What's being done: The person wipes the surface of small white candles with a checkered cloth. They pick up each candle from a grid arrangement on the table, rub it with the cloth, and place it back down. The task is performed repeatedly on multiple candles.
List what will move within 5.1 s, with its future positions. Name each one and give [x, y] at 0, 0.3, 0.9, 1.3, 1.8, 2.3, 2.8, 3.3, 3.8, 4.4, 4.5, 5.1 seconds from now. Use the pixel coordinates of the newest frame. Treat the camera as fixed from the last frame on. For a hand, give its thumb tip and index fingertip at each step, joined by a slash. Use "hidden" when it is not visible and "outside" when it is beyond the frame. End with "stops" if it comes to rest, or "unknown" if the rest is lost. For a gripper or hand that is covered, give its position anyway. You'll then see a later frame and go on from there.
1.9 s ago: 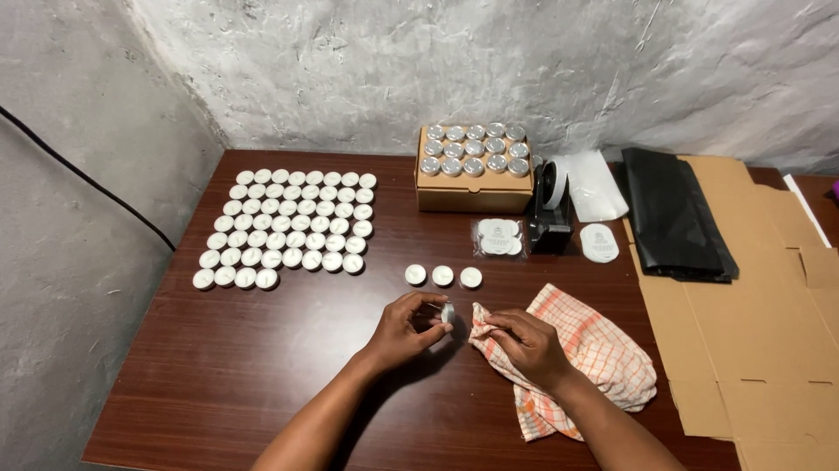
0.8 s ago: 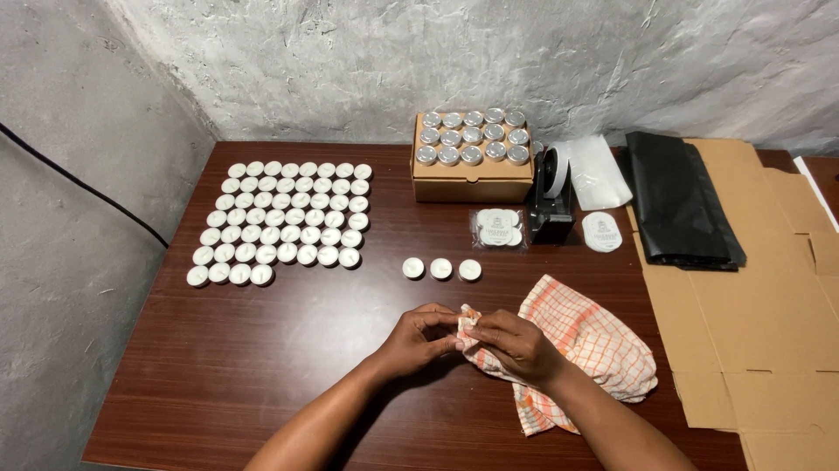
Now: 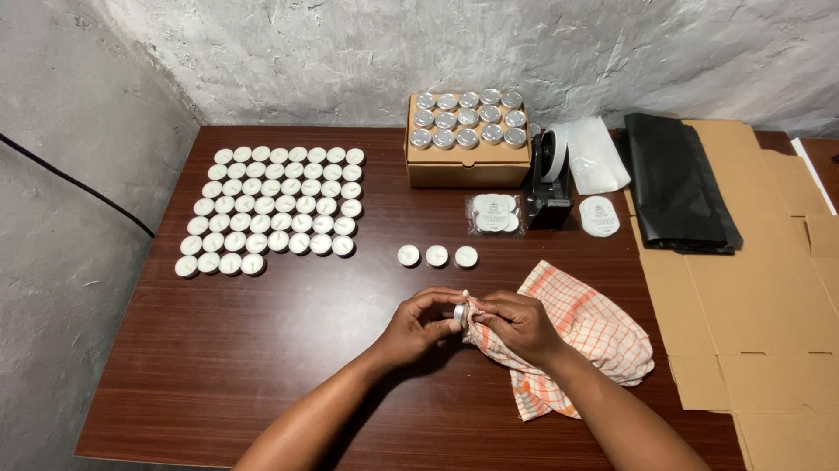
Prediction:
right hand: [478, 314]/[471, 305] [476, 319]/[470, 309] [471, 328]/[463, 319] [474, 330]/[468, 326] [476, 319]/[471, 312] [476, 318]/[470, 311] [470, 325]/[467, 317] [472, 331]/[466, 325] [474, 327]/[469, 319] [477, 320]/[471, 313] [475, 323]/[471, 314] [470, 327]/[465, 321]

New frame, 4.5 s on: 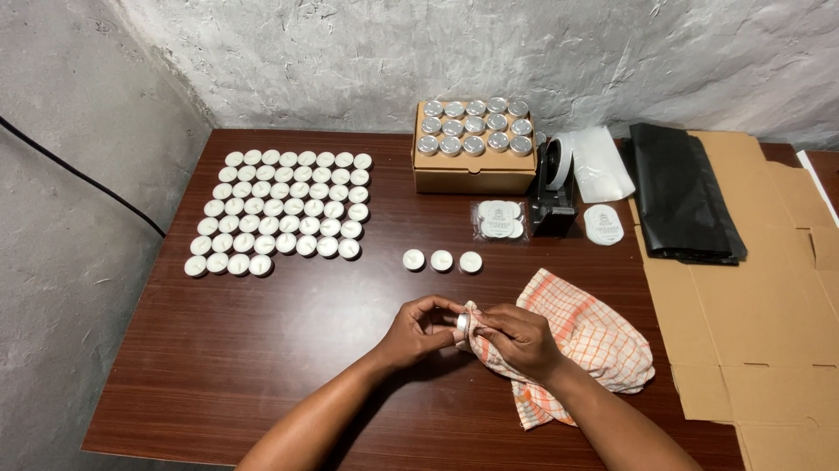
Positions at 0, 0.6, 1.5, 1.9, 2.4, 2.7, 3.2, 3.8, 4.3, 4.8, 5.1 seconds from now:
right hand: [479, 327]/[475, 318] [474, 331]/[470, 324] [475, 339]/[470, 335] [479, 332]/[474, 326] [481, 327]/[476, 320] [477, 332]/[474, 327] [476, 336]/[471, 329] [478, 335]/[470, 328] [480, 322]/[476, 312] [474, 330]/[471, 322] [475, 338]/[476, 328]

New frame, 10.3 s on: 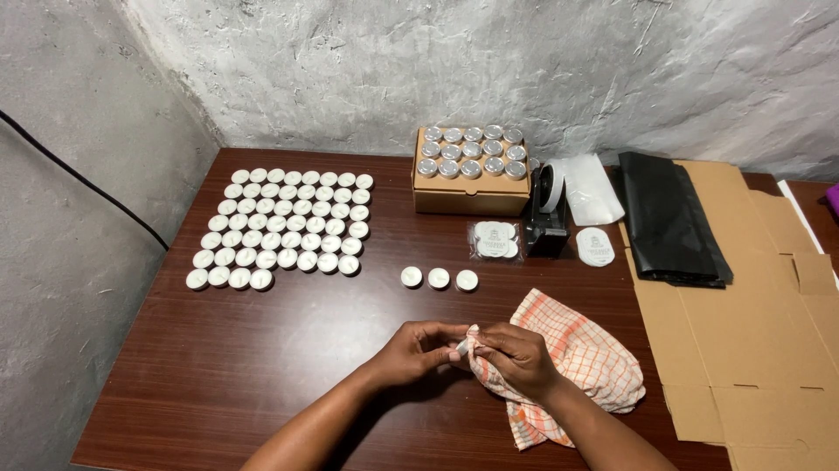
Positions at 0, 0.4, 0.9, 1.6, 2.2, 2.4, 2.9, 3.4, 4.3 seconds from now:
white tealight candle: [463, 348] [462, 343] [460, 334] [466, 342] [432, 307] [394, 280] [388, 276] stops
orange and white checkered cloth: [560, 366] [560, 366] [561, 365] [560, 365] [562, 364] [573, 359] [595, 358] [603, 367] [599, 359]
left hand: [459, 358]/[472, 332] [459, 352]/[470, 328] [460, 347]/[455, 329] [465, 356]/[471, 332] [434, 321]/[433, 290] [397, 292]/[389, 264] [390, 289]/[385, 260] [381, 291]/[381, 262] [380, 284]/[379, 265]
right hand: [478, 349]/[472, 336] [478, 344]/[474, 335] [478, 345]/[478, 335] [475, 359]/[471, 344] [480, 346]/[477, 335] [498, 329]/[496, 322] [546, 317]/[546, 325] [594, 296]/[609, 302] [610, 210]/[608, 216]

